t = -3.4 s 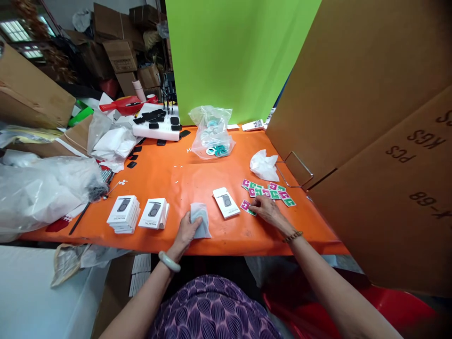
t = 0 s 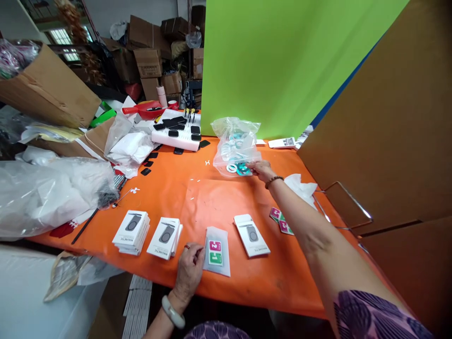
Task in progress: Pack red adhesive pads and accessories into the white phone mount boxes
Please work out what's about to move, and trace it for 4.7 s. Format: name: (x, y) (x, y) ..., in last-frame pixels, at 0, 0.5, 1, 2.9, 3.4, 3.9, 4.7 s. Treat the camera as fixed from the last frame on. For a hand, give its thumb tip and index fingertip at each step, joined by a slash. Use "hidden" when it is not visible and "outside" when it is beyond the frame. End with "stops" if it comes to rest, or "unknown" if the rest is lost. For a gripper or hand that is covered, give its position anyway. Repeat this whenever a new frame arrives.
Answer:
white phone mount box: (251, 234) (251, 234) (244, 233) (188, 272) (190, 279) (187, 277) (188, 312)
teal ring: (244, 169) (216, 253) (215, 254) (215, 254) (215, 254) (215, 254) hidden
left hand: (202, 250)/(205, 252) (201, 251)/(204, 252) (207, 259)/(206, 255) (185, 258)/(189, 240) (188, 266)/(188, 243) (186, 266)/(191, 247) (185, 283)/(200, 286)
right hand: (239, 165)/(244, 170) (218, 245)/(221, 246) (242, 242)/(246, 224) unknown

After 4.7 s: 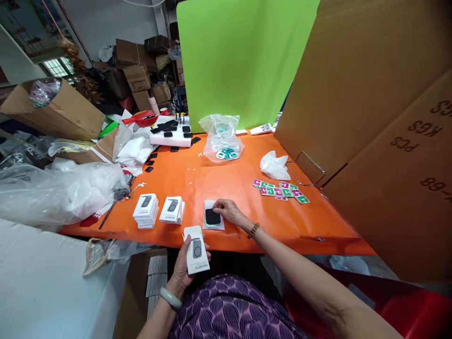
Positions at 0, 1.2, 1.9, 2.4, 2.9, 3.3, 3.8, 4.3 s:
white phone mount box: (196, 250) (200, 249) (222, 274) (222, 270) (216, 277) (217, 279) (217, 281) (217, 283)
small translucent white pouch: (213, 217) (214, 218) (215, 243) hidden hidden hidden hidden hidden
black adhesive pad: (213, 217) (213, 218) (216, 249) hidden hidden hidden hidden hidden
left hand: (192, 235)/(203, 237) (186, 230)/(208, 241) (210, 270)/(232, 264) (217, 267)/(215, 252) (213, 264)/(212, 262) (213, 257)/(210, 255) (211, 261)/(211, 260) (211, 264)/(211, 267)
right hand: (214, 210)/(214, 212) (214, 215)/(208, 204) (218, 251)/(210, 242) (220, 268)/(218, 255) (220, 268)/(219, 260) (215, 256)/(217, 255) (216, 263)/(216, 265) (213, 259)/(218, 266)

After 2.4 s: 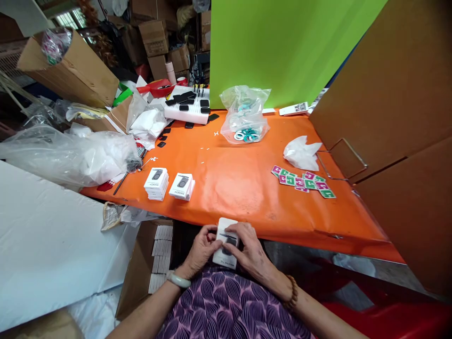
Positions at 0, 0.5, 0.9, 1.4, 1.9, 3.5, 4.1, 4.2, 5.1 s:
white phone mount box: (227, 246) (220, 251) (221, 253) (221, 255) (221, 257) (185, 182) hidden hidden hidden
shorter stack of white boxes: (182, 186) (182, 186) (182, 186) (182, 186) (182, 186) (185, 189) (205, 189) (204, 189) (199, 198)
left hand: (223, 243)/(221, 230) (218, 239)/(217, 237) (220, 233)/(217, 231) (217, 237)/(217, 236) (217, 239)/(216, 242) (189, 186)/(185, 184) (212, 204)/(194, 182) (217, 201)/(190, 181) (207, 208)/(190, 182)
right hand: (225, 244)/(225, 232) (225, 244)/(225, 237) (222, 233)/(223, 232) (222, 239)/(221, 241) (219, 235)/(223, 242) (185, 171)/(185, 180) (222, 166)/(205, 168) (217, 168)/(201, 171) (207, 175)/(200, 175)

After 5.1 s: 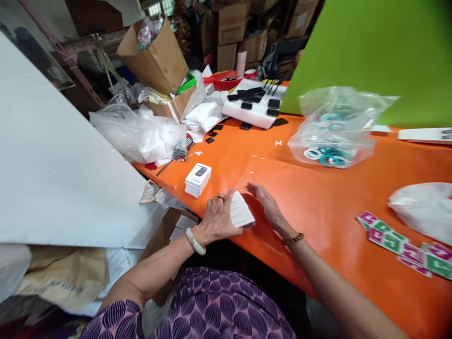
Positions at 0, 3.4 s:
right hand: (257, 189)/(246, 186) (209, 173)/(207, 176)

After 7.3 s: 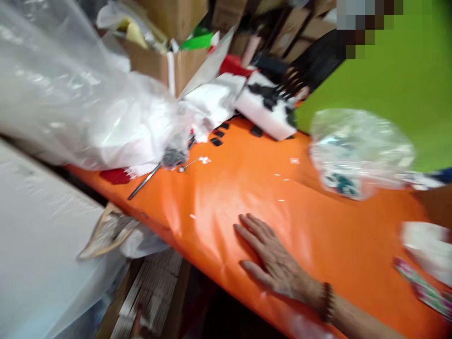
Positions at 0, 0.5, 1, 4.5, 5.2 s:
right hand: (242, 260)/(237, 226) (249, 273)/(240, 229) outside/(390, 330) unknown

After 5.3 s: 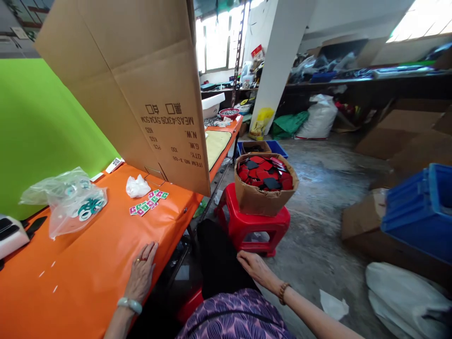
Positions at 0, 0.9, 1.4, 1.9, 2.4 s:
left hand: (150, 260)/(158, 243) (242, 192)/(243, 189) (234, 137)/(229, 137) (228, 150)/(222, 144) (227, 151)/(223, 145)
right hand: (238, 256)/(238, 262) (229, 134)/(228, 134) (245, 125)/(243, 127) (238, 125)/(237, 124) (223, 123)/(225, 122)

